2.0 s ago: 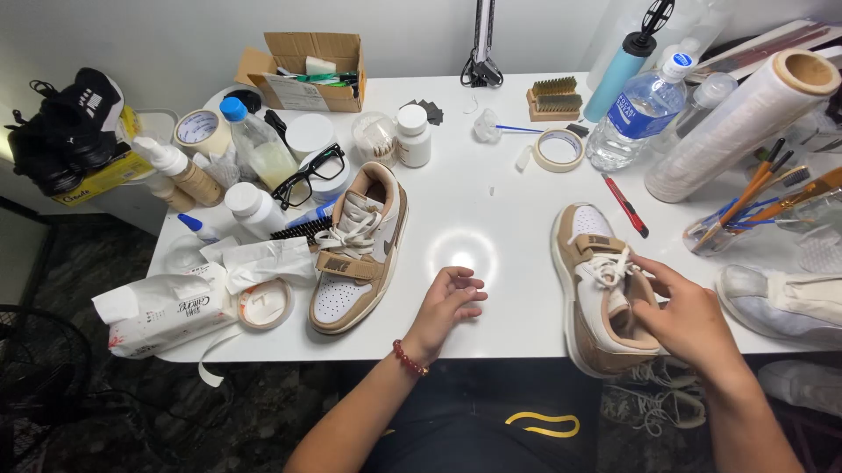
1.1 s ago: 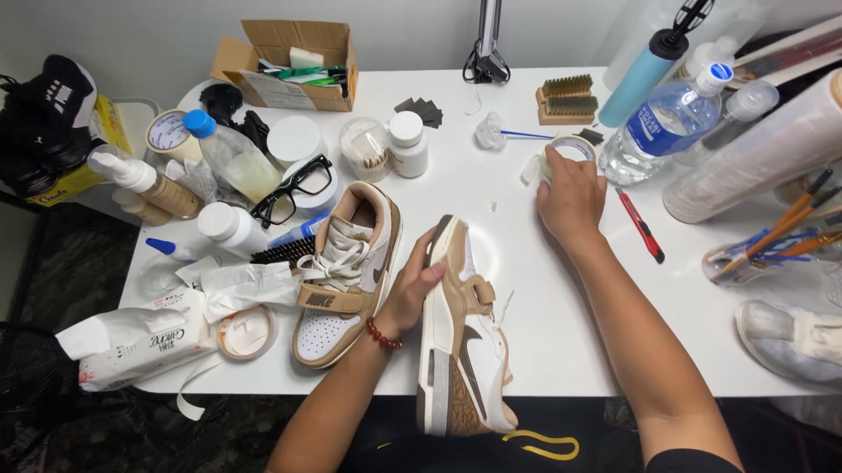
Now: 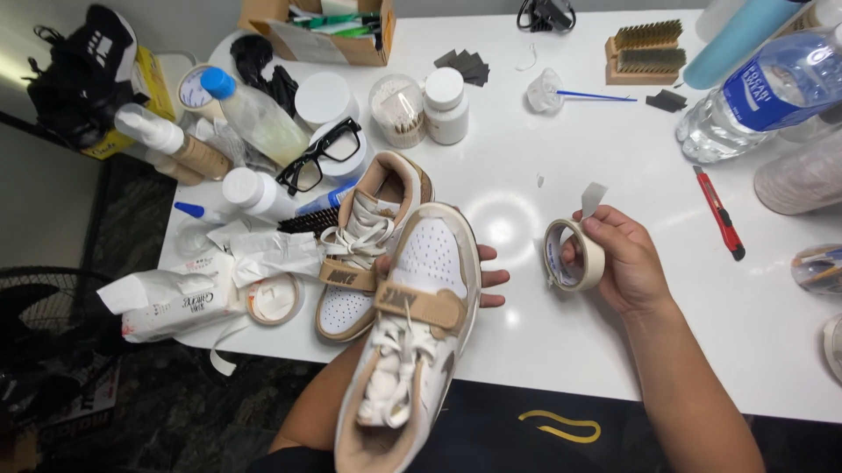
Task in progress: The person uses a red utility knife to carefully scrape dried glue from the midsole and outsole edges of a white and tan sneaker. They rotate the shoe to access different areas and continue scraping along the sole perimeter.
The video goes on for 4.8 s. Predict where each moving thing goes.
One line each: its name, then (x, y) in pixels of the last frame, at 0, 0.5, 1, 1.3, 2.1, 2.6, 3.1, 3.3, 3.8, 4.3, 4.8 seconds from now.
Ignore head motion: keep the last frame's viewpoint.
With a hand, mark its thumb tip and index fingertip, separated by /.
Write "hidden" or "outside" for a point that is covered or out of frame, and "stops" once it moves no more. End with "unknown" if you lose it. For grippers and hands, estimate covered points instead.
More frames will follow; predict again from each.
white and tan sneaker: (414, 328) (413, 325) (411, 318) (412, 323) (416, 348) (484, 328) (493, 319) (493, 317) (484, 374) (496, 429) (489, 424)
cream masking tape roll: (574, 255) (576, 232) (596, 217) (598, 228) (616, 240) stops
left hand: (383, 262)/(474, 235) (419, 227)/(485, 236) (426, 231)/(503, 252) (426, 233)/(498, 252) (390, 250)/(471, 232) (385, 325)/(380, 244) (518, 380)/(438, 277) (508, 374)/(436, 283) (462, 373)/(407, 265) (428, 435)/(409, 366) outside/(395, 403)
right hand: (588, 221)/(575, 218) (604, 211)/(611, 215) (607, 209)/(614, 217) (600, 210)/(611, 215) (493, 433)/(451, 379) (537, 434)/(525, 345) (512, 422)/(539, 339) (508, 424)/(534, 340) (545, 453)/(535, 362) (577, 436)/(547, 380) (545, 427)/(550, 367)

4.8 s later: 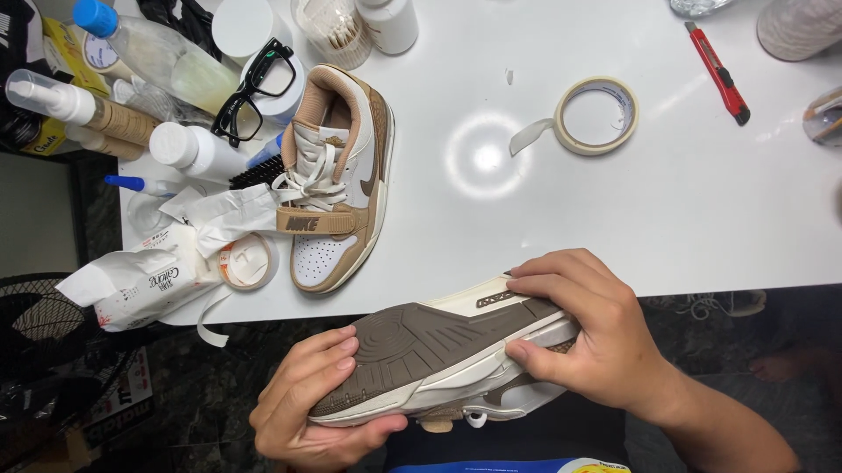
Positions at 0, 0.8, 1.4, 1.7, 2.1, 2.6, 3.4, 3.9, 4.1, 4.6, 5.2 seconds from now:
white and tan sneaker: (454, 357) (461, 333) (485, 260) (478, 254) (469, 240) (471, 237) (471, 233) (459, 234) (452, 233) (454, 237) (464, 237)
red utility knife: (718, 74) (718, 74) (718, 74) (718, 74) (699, 86) (674, 144) (629, 269) (598, 295) (562, 272) (544, 322) (537, 319)
left hand: (404, 420)/(353, 356) (383, 336)/(361, 283) (471, 148)/(460, 133) (479, 163)/(466, 111) (522, 355)/(511, 308) (522, 355)/(520, 327) (523, 362)/(498, 294) (505, 358)/(493, 298) (454, 368)/(466, 301) (491, 356)/(477, 309) (507, 358)/(492, 310)
right hand: (514, 349)/(514, 287) (532, 331)/(534, 263) (557, 327)/(549, 283) (542, 336)/(541, 286) (704, 108)/(721, 85) (680, 157)/(704, 125) (610, 286)/(607, 282) (564, 296)/(568, 286) (536, 273)/(540, 262) (514, 292)/(525, 286) (515, 285)/(529, 281)

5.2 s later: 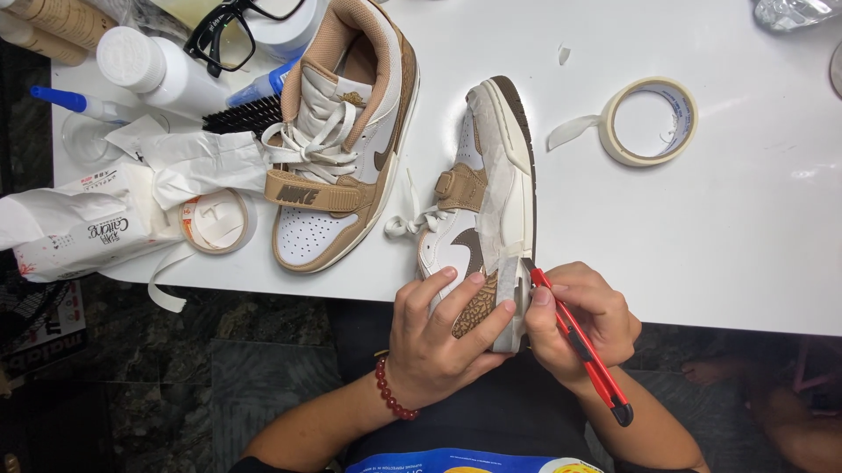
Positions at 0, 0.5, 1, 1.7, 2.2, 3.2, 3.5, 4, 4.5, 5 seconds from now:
red utility knife: (579, 342) (575, 341) (568, 344) (561, 349) (554, 349) (561, 343) (561, 342) (562, 343) (558, 346) (555, 349)
right hand: (542, 284)/(562, 284) (536, 283)/(556, 286) (531, 281)/(555, 292) (526, 285)/(548, 298) (528, 284)/(547, 299) (532, 286)/(550, 296) (531, 287)/(548, 294) (533, 287)/(550, 296) stops

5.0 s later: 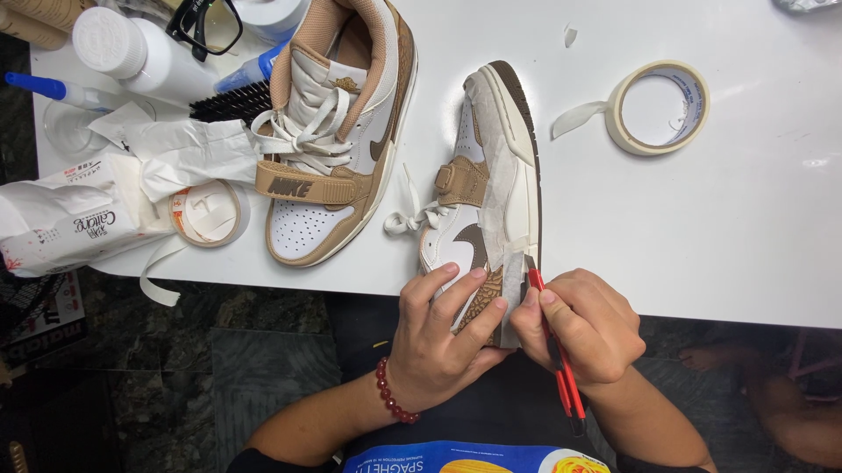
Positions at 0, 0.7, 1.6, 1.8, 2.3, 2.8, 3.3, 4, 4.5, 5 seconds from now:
red utility knife: (556, 348) (555, 355) (552, 371) (554, 373) (559, 377) (580, 341) (572, 329) (594, 367) (583, 365) (581, 364)
right hand: (530, 281)/(545, 293) (525, 287)/(541, 295) (519, 308)/(541, 317) (518, 311)/(543, 321) (520, 310)/(543, 324) (529, 296)/(544, 292) (527, 287)/(543, 278) (556, 308)/(562, 304) (541, 308)/(551, 304) (536, 307)/(547, 304)

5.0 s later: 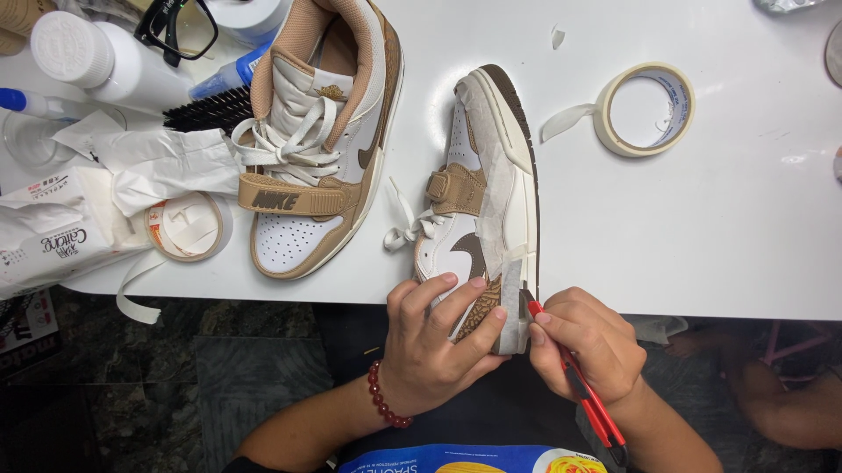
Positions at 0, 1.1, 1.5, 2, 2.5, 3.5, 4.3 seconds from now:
white and tan sneaker: (484, 210) (487, 210) (496, 211) (492, 213) (488, 212) (507, 219) (504, 213)
red utility knife: (576, 376) (568, 343) (605, 395) (565, 381) (559, 379) (605, 359) (643, 376)
left hand: (513, 358)/(503, 314) (509, 358)/(507, 316) (514, 356)/(516, 312) (516, 353)/(513, 312) (515, 354)/(511, 310) (531, 300)/(535, 284) (530, 296)/(515, 290)
right hand: (529, 317)/(541, 315) (528, 300)/(539, 284) (569, 342)/(569, 319) (535, 327)/(546, 322) (529, 321)/(544, 315) (571, 319)/(561, 309) (614, 330)/(596, 316)

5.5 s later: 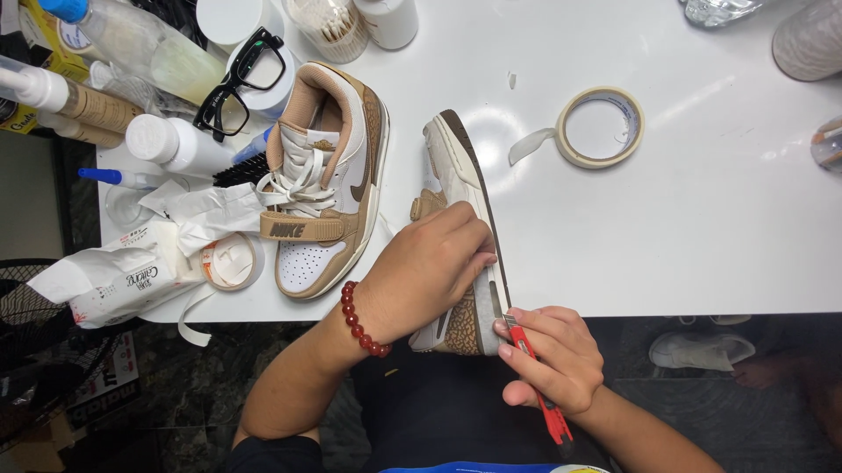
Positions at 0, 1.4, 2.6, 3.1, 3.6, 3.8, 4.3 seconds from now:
white and tan sneaker: (463, 223) (455, 250) (467, 249) (479, 266) (492, 283) (529, 309) (515, 295)
red utility knife: (537, 378) (594, 354) (544, 337) (618, 303) (620, 301) (660, 269) (680, 272)
left hand: (491, 262)/(481, 247) (465, 264)/(469, 208) (480, 233)/(434, 146) (450, 219)/(397, 156) (448, 243)/(396, 186) (415, 286)/(420, 258) (496, 285)/(529, 242)
right hand: (500, 399)/(502, 345) (567, 332)/(579, 305) (490, 342)/(519, 301) (567, 317)/(568, 281) (573, 291)/(587, 266) (604, 275)/(600, 250) (599, 280)/(604, 234)

